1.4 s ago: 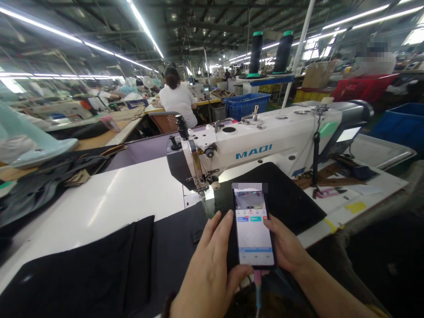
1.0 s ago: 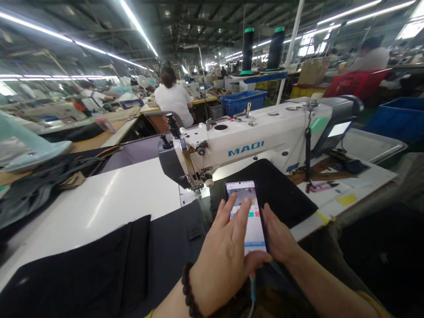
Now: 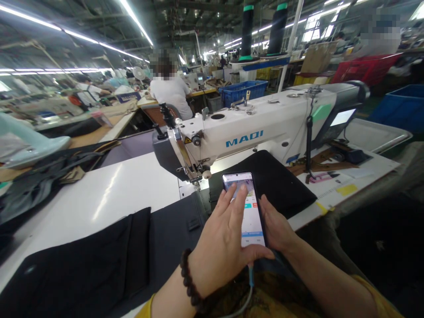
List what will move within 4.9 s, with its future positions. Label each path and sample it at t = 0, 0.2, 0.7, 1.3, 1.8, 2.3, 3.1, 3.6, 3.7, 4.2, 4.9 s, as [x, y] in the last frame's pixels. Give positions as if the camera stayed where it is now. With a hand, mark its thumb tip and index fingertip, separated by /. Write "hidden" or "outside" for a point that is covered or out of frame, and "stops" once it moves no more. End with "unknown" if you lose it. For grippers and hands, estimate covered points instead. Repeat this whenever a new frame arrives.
black smartphone with charging cable: [244, 211] [244, 212] [244, 211] [244, 212] [244, 211] [244, 212] [244, 212] [244, 212] [243, 213] [239, 212] [205, 256]
left hand: [272, 261]/[249, 188] [274, 267]/[250, 191] [274, 260]/[247, 186] [274, 260]/[247, 187] [271, 253]/[245, 184] [271, 254]/[245, 182] [277, 269]/[253, 187] [265, 268]/[235, 190] [253, 260]/[220, 191] [223, 241]/[200, 196] [175, 270]/[159, 212]
right hand: [256, 192]/[234, 197] [255, 192]/[234, 199] [257, 192]/[235, 198] [256, 192]/[233, 197] [257, 192]/[235, 197] [255, 193]/[234, 198] [255, 195]/[233, 200] [254, 194]/[236, 199] [254, 195]/[236, 202] [246, 197]/[231, 203] [201, 232]/[195, 244]

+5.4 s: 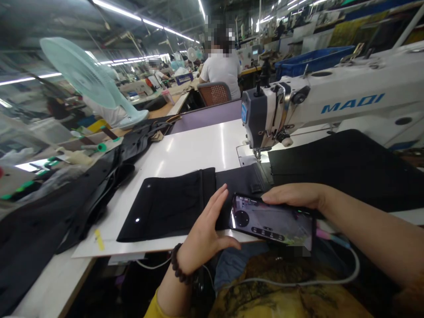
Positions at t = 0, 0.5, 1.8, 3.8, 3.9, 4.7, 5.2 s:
left hand: [243, 249]/[228, 190] [245, 246]/[225, 193] [252, 260]/[245, 226] [254, 279]/[240, 243] [253, 278]/[241, 241] [253, 274]/[242, 240] [248, 276]/[235, 248]

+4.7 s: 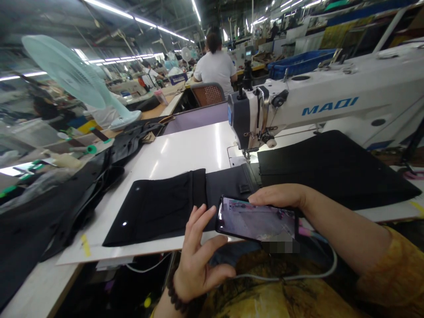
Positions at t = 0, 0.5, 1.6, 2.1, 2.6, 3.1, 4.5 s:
left hand: [234, 274]/[227, 241] [229, 277]/[220, 249] [238, 278]/[227, 249] [238, 276]/[229, 249] [237, 268]/[232, 241] [239, 265]/[233, 237] [248, 256]/[244, 224]
right hand: [248, 204]/[249, 218] [248, 204]/[249, 220] [250, 203]/[253, 217] [250, 202]/[253, 217] [248, 202]/[252, 218] [246, 196]/[250, 218] [249, 199]/[245, 216]

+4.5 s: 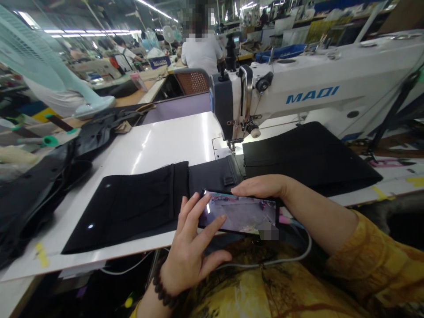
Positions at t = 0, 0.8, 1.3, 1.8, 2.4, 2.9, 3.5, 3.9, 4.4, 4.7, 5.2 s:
left hand: [228, 250]/[225, 218] [228, 253]/[226, 219] [230, 254]/[228, 221] [231, 251]/[229, 220] [221, 267]/[217, 231] [208, 248]/[205, 220] [208, 247]/[206, 221] [207, 253]/[205, 225] stops

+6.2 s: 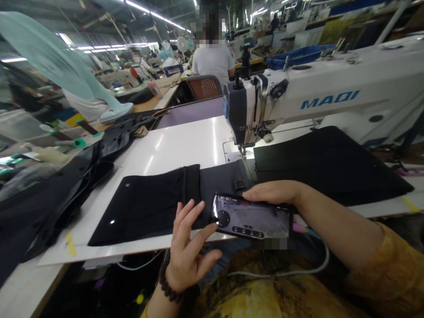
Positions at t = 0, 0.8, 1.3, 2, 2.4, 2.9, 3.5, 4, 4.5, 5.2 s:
right hand: [240, 196]/[242, 215] [244, 193]/[246, 215] [243, 194]/[245, 214] [241, 193]/[247, 215] [239, 194]/[245, 215] [238, 191]/[244, 214] [239, 187]/[240, 213] [237, 190]/[242, 216] [238, 190]/[242, 216] [240, 187]/[242, 209]

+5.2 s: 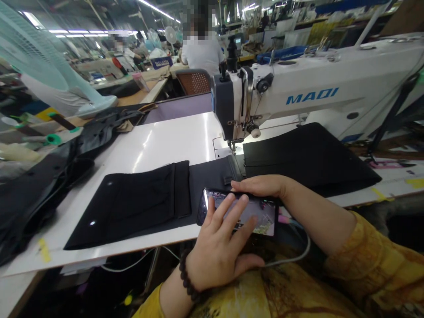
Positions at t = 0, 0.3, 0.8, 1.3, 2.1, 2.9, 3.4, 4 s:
black smartphone with charging cable: [238, 213] [239, 213] [237, 203] [241, 206] [240, 207] [240, 207] [239, 207] [230, 196]
left hand: [267, 263]/[257, 221] [262, 258]/[252, 222] [249, 260]/[243, 226] [240, 225]/[231, 195] unknown
right hand: [228, 182]/[230, 204] [229, 183]/[230, 205] [230, 174]/[225, 196] [230, 175]/[228, 194] [228, 178]/[226, 199] [228, 176]/[227, 198] [229, 174]/[229, 196] [230, 174]/[219, 188]

